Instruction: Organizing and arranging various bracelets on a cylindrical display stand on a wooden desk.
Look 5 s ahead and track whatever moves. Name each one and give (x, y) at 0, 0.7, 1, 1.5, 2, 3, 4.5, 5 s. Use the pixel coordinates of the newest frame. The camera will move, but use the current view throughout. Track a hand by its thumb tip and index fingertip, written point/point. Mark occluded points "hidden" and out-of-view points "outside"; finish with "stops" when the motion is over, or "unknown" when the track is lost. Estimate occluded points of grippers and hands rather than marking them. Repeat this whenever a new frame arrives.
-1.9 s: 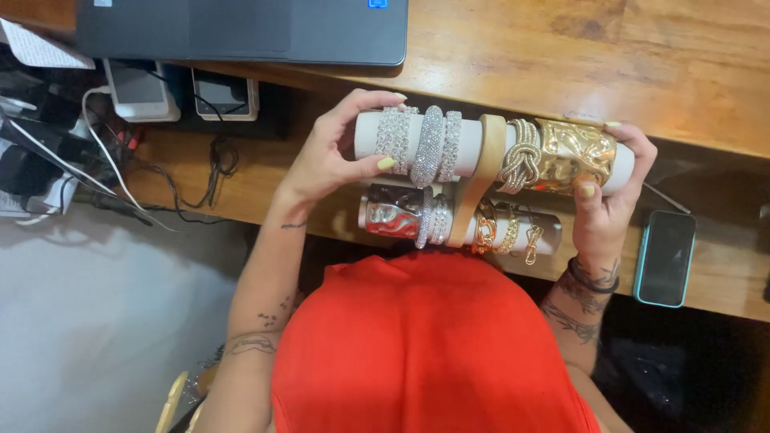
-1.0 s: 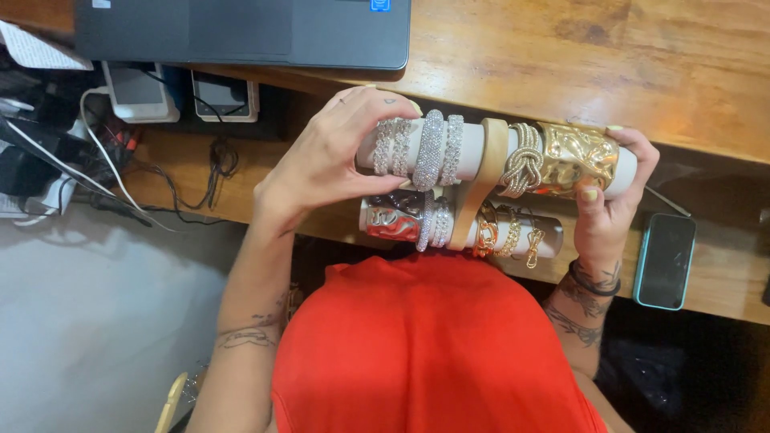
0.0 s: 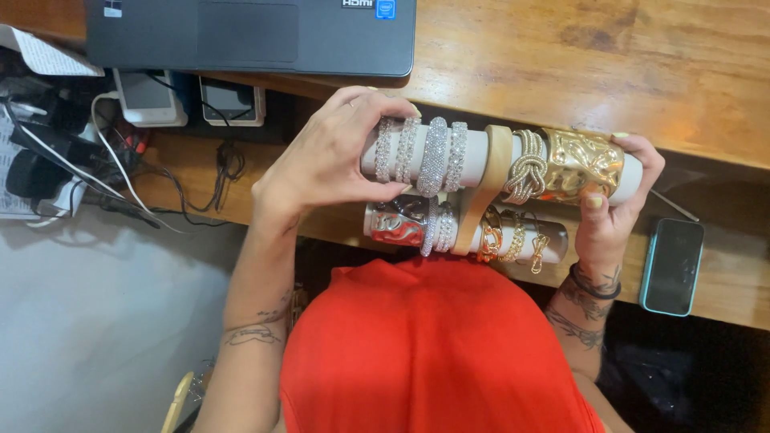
left hand: (404, 185)/(409, 117) (392, 184)/(382, 114) (397, 193)/(397, 127) (399, 207)/(388, 114) (396, 208)/(385, 115) (391, 199)/(380, 109) (409, 185)/(411, 131) (405, 189)/(406, 126)

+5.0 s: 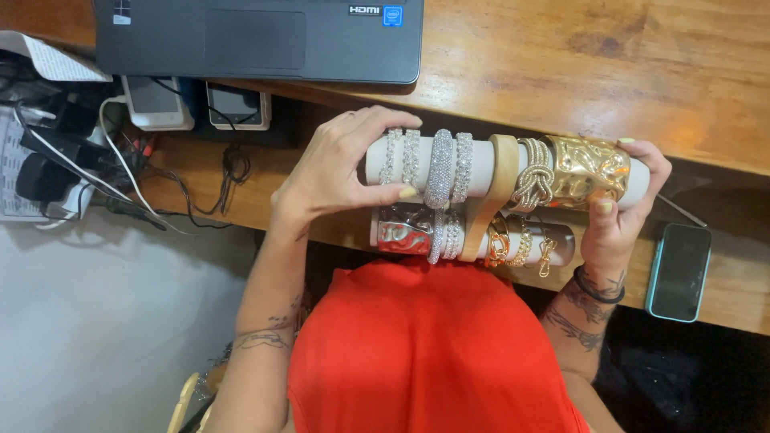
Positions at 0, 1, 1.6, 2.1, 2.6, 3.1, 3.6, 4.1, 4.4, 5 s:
silver crystal link bracelet: (411, 160) (420, 162) (419, 159) hidden hidden hidden (407, 173) (410, 176) (413, 172) hidden
left hand: (414, 192)/(415, 128) (416, 198)/(418, 136) (420, 210)/(407, 128) (448, 202)/(445, 124) (436, 223)/(470, 137) (459, 187)/(467, 111) (451, 199)/(458, 125) (446, 204)/(451, 125) (451, 197)/(460, 128) (449, 183)/(464, 128)

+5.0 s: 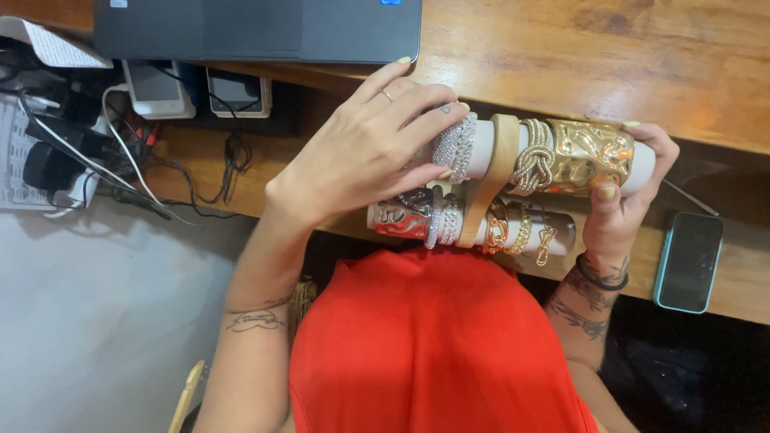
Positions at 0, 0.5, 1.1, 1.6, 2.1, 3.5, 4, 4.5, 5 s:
thick sparkly silver bangle: (448, 148) (433, 148) (433, 178) (426, 160) (432, 167) stops
narrow silver crystal band bracelet: (464, 148) (459, 163) stops
left hand: (447, 170)/(460, 111) (441, 171)/(440, 107) (438, 206)/(434, 116) (435, 187)/(445, 126) (429, 213)/(440, 126) (425, 196)/(439, 126) (421, 192)/(438, 131) stops

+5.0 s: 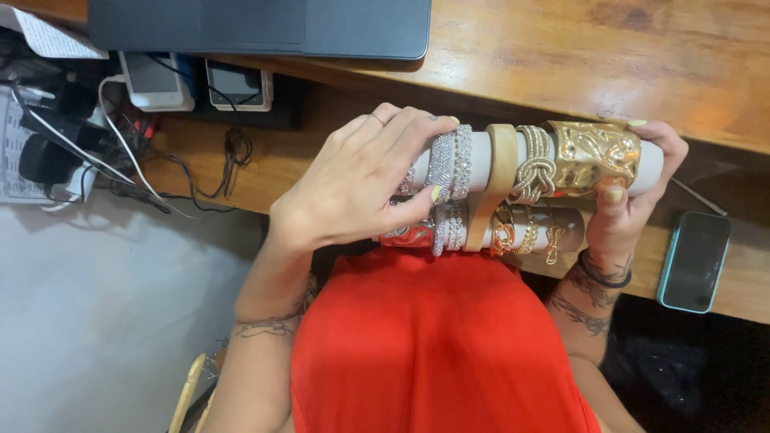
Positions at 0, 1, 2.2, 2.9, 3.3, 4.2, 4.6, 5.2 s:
left hand: (429, 190)/(450, 129) (432, 197)/(449, 129) (430, 204)/(448, 130) (428, 203)/(447, 127) (431, 203)/(447, 130) (427, 204)/(447, 124) (430, 210)/(454, 122) (432, 198)/(451, 129)

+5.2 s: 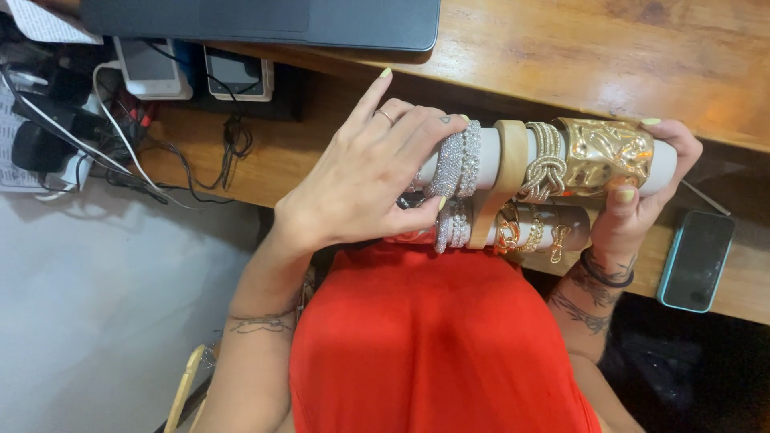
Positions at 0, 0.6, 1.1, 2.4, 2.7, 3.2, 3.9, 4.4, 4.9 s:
left hand: (439, 196)/(460, 126) (445, 184)/(462, 124) (453, 196)/(466, 119) (442, 185)/(455, 131) (436, 178)/(456, 132) (429, 181)/(451, 141) (430, 170)/(448, 144) (441, 181)/(446, 144) (439, 177)/(443, 146)

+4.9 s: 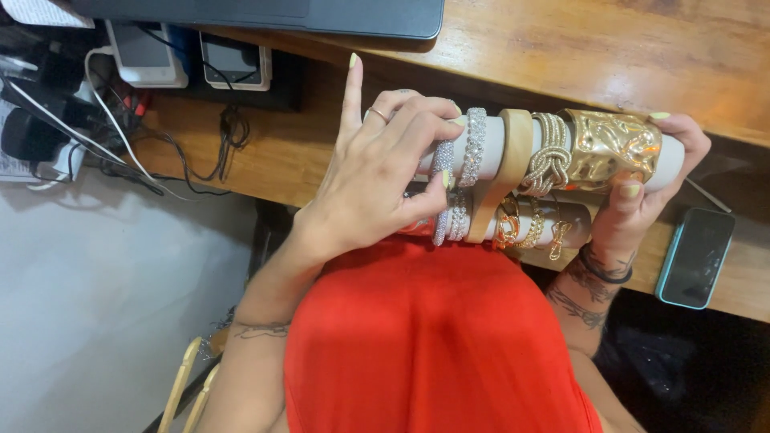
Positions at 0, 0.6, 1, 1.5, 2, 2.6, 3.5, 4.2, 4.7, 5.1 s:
left hand: (442, 171)/(447, 139) (460, 160)/(449, 130) (442, 175)/(453, 116) (440, 185)/(473, 83) (462, 153)/(458, 99) (448, 207)/(464, 101) (444, 204)/(473, 116) (434, 192)/(475, 116) (454, 198)/(469, 105) (445, 192)/(469, 100)

